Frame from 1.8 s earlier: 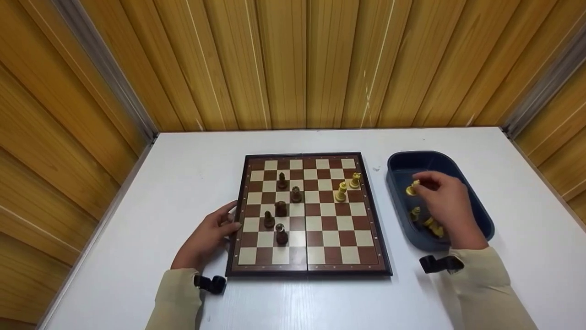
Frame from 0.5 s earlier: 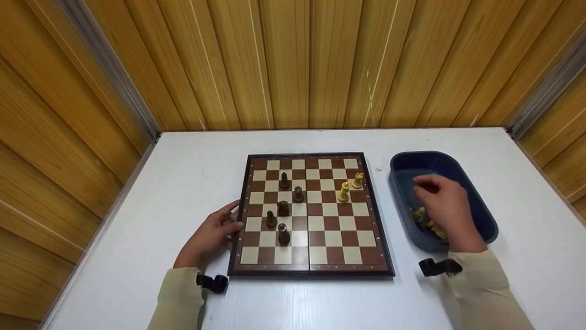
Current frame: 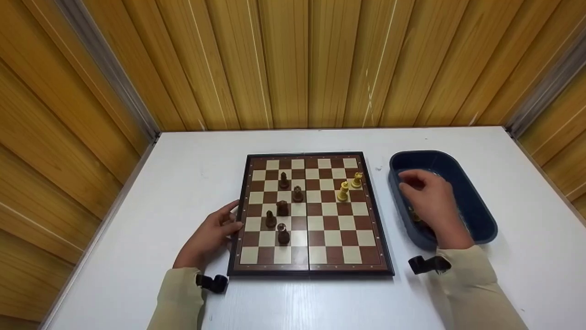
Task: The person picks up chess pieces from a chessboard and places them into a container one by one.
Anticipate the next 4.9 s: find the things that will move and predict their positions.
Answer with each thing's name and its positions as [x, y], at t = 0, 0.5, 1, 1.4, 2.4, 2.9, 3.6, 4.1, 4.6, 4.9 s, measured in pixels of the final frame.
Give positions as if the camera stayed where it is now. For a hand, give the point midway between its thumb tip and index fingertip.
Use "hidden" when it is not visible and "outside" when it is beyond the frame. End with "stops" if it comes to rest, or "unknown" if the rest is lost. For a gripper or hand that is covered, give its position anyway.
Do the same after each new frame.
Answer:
tall yellow chess queen: [342, 192] [342, 192] [342, 192] [342, 192] [343, 193] [344, 192] [356, 184] [370, 179] [386, 176] [399, 173]
right hand: [406, 182] [387, 179] [373, 181] [362, 184] [347, 190] [348, 188] [360, 181] [376, 176] [390, 171] [404, 169]

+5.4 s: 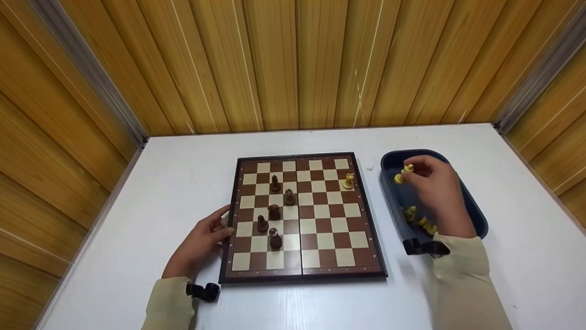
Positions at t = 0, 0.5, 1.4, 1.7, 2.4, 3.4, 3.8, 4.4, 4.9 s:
tall yellow chess queen: [403, 174] [405, 183] [403, 196] stops
yellow chess rook: [349, 182] [349, 182] [349, 182] [349, 182] [349, 182] [348, 181] [348, 181] [350, 178] [359, 176]
right hand: [409, 169] [410, 179] [408, 187] [401, 179] [377, 177] [352, 177] [351, 179] [356, 174] [365, 171]

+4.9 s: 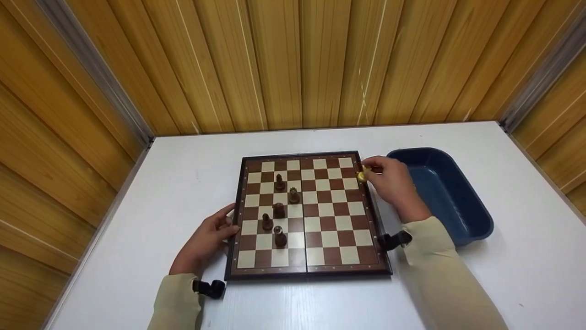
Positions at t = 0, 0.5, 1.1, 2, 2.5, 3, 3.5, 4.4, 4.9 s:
yellow chess rook: [363, 174] [378, 172] [399, 171] [421, 191] [420, 203] stops
right hand: [370, 170] [384, 167] [406, 165] [426, 187] [427, 198] [424, 190] [410, 185] [372, 191] [357, 196]

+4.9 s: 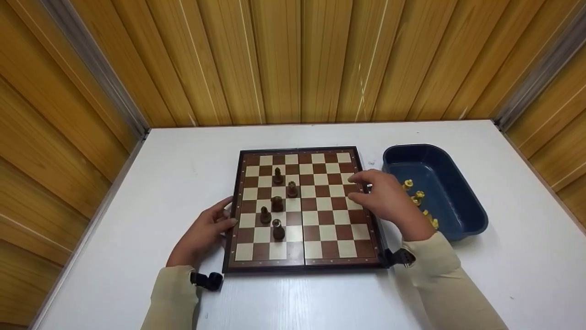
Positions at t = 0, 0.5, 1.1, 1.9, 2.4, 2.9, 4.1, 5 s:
tall dark brown chess queen: [277, 230] [277, 230] [277, 230] [277, 230] [277, 230] [278, 229] [280, 230] [304, 209]
right hand: [355, 190] [341, 195] [322, 204] [299, 219] [284, 225] [276, 229] [280, 228] [306, 207]

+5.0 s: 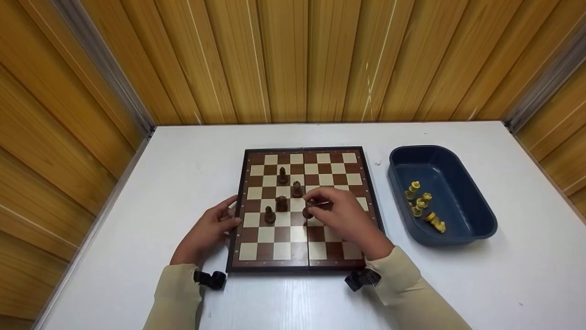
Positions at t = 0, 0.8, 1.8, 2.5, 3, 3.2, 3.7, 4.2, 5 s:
tall dark brown chess queen: [309, 209] [339, 190] [375, 177] [398, 170] [414, 169] [418, 171] [425, 172] [429, 178] [425, 186]
right hand: [310, 208] [344, 187] [383, 171] [406, 164] [422, 164] [426, 165] [434, 167] [436, 170] [432, 177]

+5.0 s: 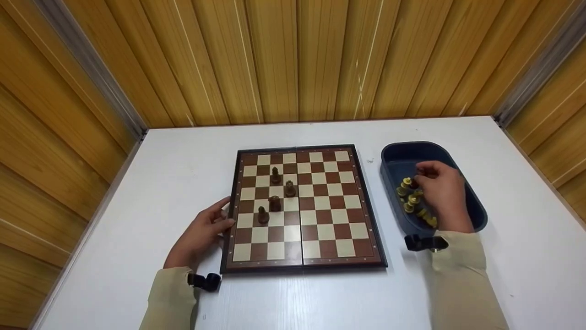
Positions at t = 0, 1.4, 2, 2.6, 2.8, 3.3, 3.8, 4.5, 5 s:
right hand: [423, 173] [424, 174] [418, 167] [383, 169] [374, 169] [352, 171] [330, 172] [304, 178] [291, 186]

